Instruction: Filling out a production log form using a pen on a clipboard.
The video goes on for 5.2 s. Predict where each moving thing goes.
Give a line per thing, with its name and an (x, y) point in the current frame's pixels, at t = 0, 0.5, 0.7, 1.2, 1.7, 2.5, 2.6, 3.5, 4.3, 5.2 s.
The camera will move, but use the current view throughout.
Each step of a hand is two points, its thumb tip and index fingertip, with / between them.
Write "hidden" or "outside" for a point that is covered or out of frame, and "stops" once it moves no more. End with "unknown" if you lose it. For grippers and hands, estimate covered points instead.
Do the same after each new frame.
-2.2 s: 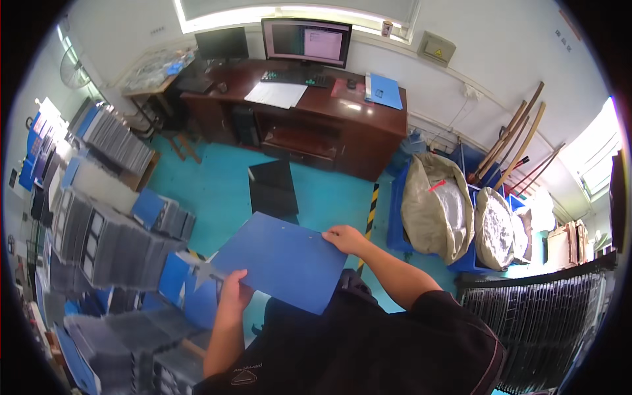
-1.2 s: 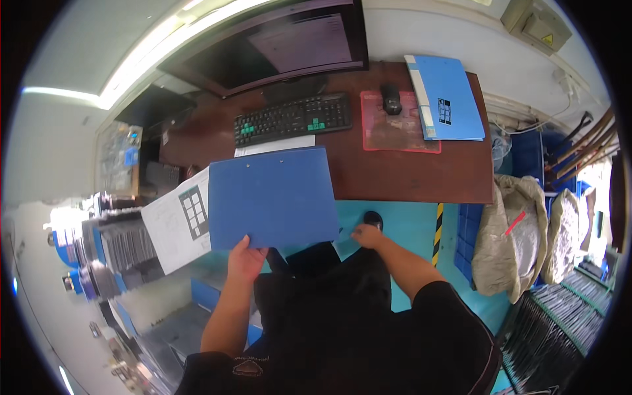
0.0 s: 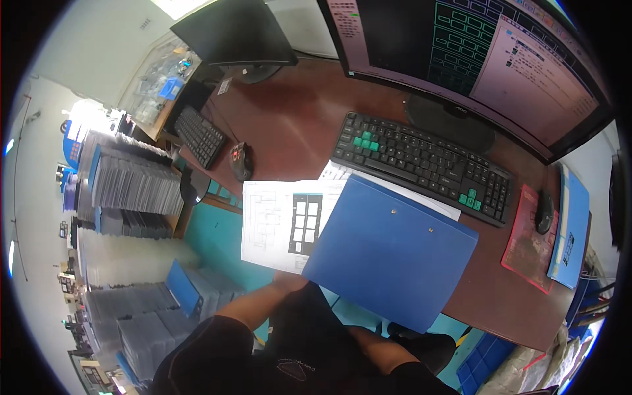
black pen: hidden hidden hidden (390, 314) (387, 311) (383, 339) (392, 336) (391, 304) (558, 245) (540, 362)
small black windowed panel: (568, 248) (568, 248) (568, 248) (568, 248) (568, 248) (568, 248) (568, 248) (568, 248) (565, 239) (550, 340)
wooden desk drawer: hidden hidden (386, 267) (442, 295) stops
left hand: (314, 265)/(312, 252) (313, 263)/(310, 255) (307, 265)/(307, 256) (325, 315)/(329, 311) (329, 327)/(332, 324) (336, 306)/(344, 295) (329, 294)/(337, 280) (304, 256)/(302, 248) (354, 344)/(369, 333) (549, 247)/(565, 241)
right hand: (323, 322)/(328, 316) (435, 272)/(427, 258) (420, 280)/(420, 271) (364, 349)/(365, 341) (395, 312)/(395, 304) (385, 336)/(390, 333) (391, 332)/(398, 330) (388, 307)/(392, 304) (550, 242)/(554, 250) (545, 347)/(546, 342)

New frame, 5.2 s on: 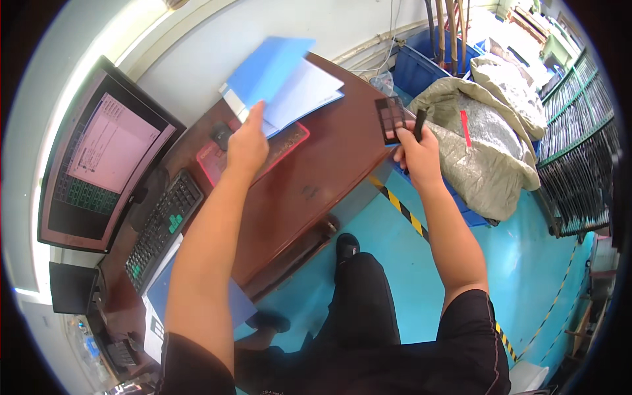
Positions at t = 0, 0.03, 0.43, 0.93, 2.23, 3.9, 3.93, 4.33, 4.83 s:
light blue folder: (279, 86) (280, 86) (249, 122) (253, 116) (297, 101) (261, 149) stops
black pen: (416, 136) (420, 140) (406, 168) hidden (376, 197) (238, 370) (239, 370) (240, 371) hidden
small black windowed panel: (391, 119) (396, 125) (386, 155) hidden (349, 188) (236, 363) (238, 363) hidden hidden
left hand: (261, 131)/(264, 106) (254, 136)/(253, 110) (238, 170)/(231, 150) (248, 173)/(236, 148) (285, 159)/(272, 122) (224, 358)/(233, 351) (224, 358)/(234, 353) (226, 356)/(238, 355) (227, 350)/(239, 349)
right hand: (397, 130)/(396, 126) (402, 134)/(401, 130) (392, 163)/(391, 161) unknown

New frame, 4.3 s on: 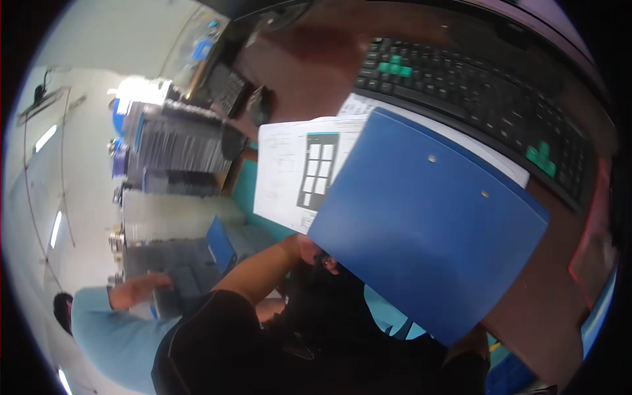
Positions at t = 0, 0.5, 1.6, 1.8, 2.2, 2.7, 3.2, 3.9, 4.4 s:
black pen: (319, 259) hidden hidden hidden hidden (341, 261) (368, 270) hidden hidden
small black windowed panel: hidden hidden hidden hidden hidden (349, 253) (377, 260) hidden hidden
printed log form sheet: hidden hidden hidden hidden hidden hidden (420, 262) (363, 252) (341, 296)
wooden desk drawer: hidden hidden hidden hidden hidden (432, 253) (403, 284) stops
left hand: (330, 231)/(340, 248) (339, 232)/(350, 249) (339, 235)/(351, 253) (339, 235)/(351, 253) (334, 231)/(345, 249) (349, 236)/(369, 243) (381, 261)/(393, 258) (332, 245)/(340, 242) (313, 247)/(319, 242)
right hand: (458, 251)/(465, 245) (461, 259)/(468, 256) (469, 268)/(475, 266) (470, 271)/(476, 269) (472, 287)/(479, 284) (471, 289)/(479, 284) (429, 295)/(436, 293) (444, 266)/(451, 260) (457, 259)/(463, 257)

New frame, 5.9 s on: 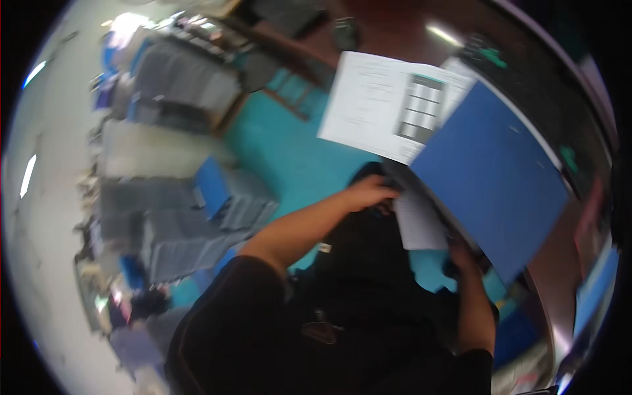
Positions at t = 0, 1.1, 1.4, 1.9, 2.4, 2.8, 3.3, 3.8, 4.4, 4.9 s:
dark blue clipboard folder: (494, 178) (494, 178) (494, 178) (490, 174) (543, 235) (526, 237) (541, 252) stops
black pen: hidden (360, 220) (379, 174) (383, 140) (453, 177) (416, 163) (440, 200) (407, 197) (440, 155) (435, 138)
small black windowed panel: hidden (374, 219) (386, 167) (394, 137) (417, 151) (434, 163) (455, 178) (424, 180) (460, 141) (451, 130)
printed log form sheet: (420, 217) (537, 341) (560, 224) (540, 222) (549, 327) hidden (519, 225) (505, 231) stops
left hand: (397, 194)/(398, 194) (380, 210)/(397, 195) (382, 146)/(390, 140) (387, 105)/(392, 108) (440, 178)/(467, 181) (428, 193)/(437, 176) (464, 186)/(472, 175) (424, 171)/(442, 156) (454, 133)/(471, 117) (454, 121)/(461, 115)
right hand: (446, 239)/(448, 230) (531, 378)/(553, 362) (528, 273)/(536, 268) (518, 235)/(525, 240) (589, 311)/(583, 315) unknown

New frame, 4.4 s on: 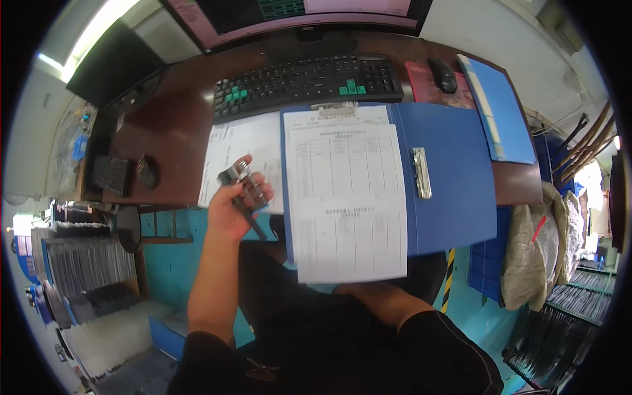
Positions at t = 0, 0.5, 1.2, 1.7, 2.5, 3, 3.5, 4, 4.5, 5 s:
dark blue clipboard folder: (403, 181) (403, 181) (403, 181) (416, 165) (403, 173) stops
black pen: (244, 209) (238, 198) (249, 194) (239, 190) (228, 155) (228, 145) (268, 176) (375, 250) (375, 237) (369, 240)
small black windowed panel: (249, 186) (244, 186) (248, 163) (238, 165) (227, 136) (233, 129) (233, 136) (234, 147) stops
printed log form sheet: (349, 202) (349, 202) (349, 202) (369, 191) (369, 195) (368, 206) (360, 208) (349, 222) stops
left hand: (236, 187)/(247, 159) (238, 175)/(249, 160) (242, 161)/(247, 147) (233, 163)/(234, 153) (225, 131)/(222, 119) (217, 113)/(200, 103) (243, 141)/(259, 143) (309, 236)/(309, 233) (321, 252)/(330, 238) (324, 249)/(333, 239)
right hand: (343, 278)/(346, 274) (345, 257)/(344, 255) (439, 237)/(433, 230) (458, 209)/(455, 207) (421, 233)/(418, 240) (418, 241)/(415, 247) (425, 249)/(429, 244) (369, 256)/(373, 249) (392, 228)/(378, 227) (375, 232)/(366, 231)

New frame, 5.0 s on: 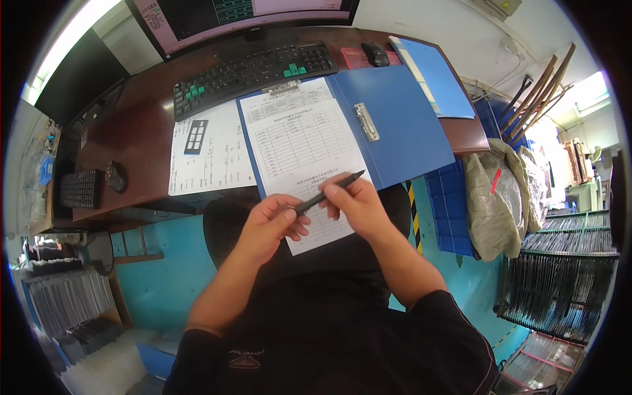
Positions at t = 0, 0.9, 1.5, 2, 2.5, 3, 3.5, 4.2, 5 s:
black pen: (328, 194) (339, 164) (324, 150) (313, 148) (313, 149) (315, 147) (317, 146) (318, 145) (346, 121)
left hand: (289, 210)/(295, 201) (258, 134)/(256, 113) (266, 142)/(260, 115) unknown
right hand: (331, 184)/(323, 186) (314, 162)/(313, 136) (295, 153)/(291, 136) (282, 154)/(285, 151) (282, 154)/(286, 151) (285, 152)/(288, 151) (286, 151)/(290, 150) (287, 149)/(292, 148) (314, 128)/(317, 123)

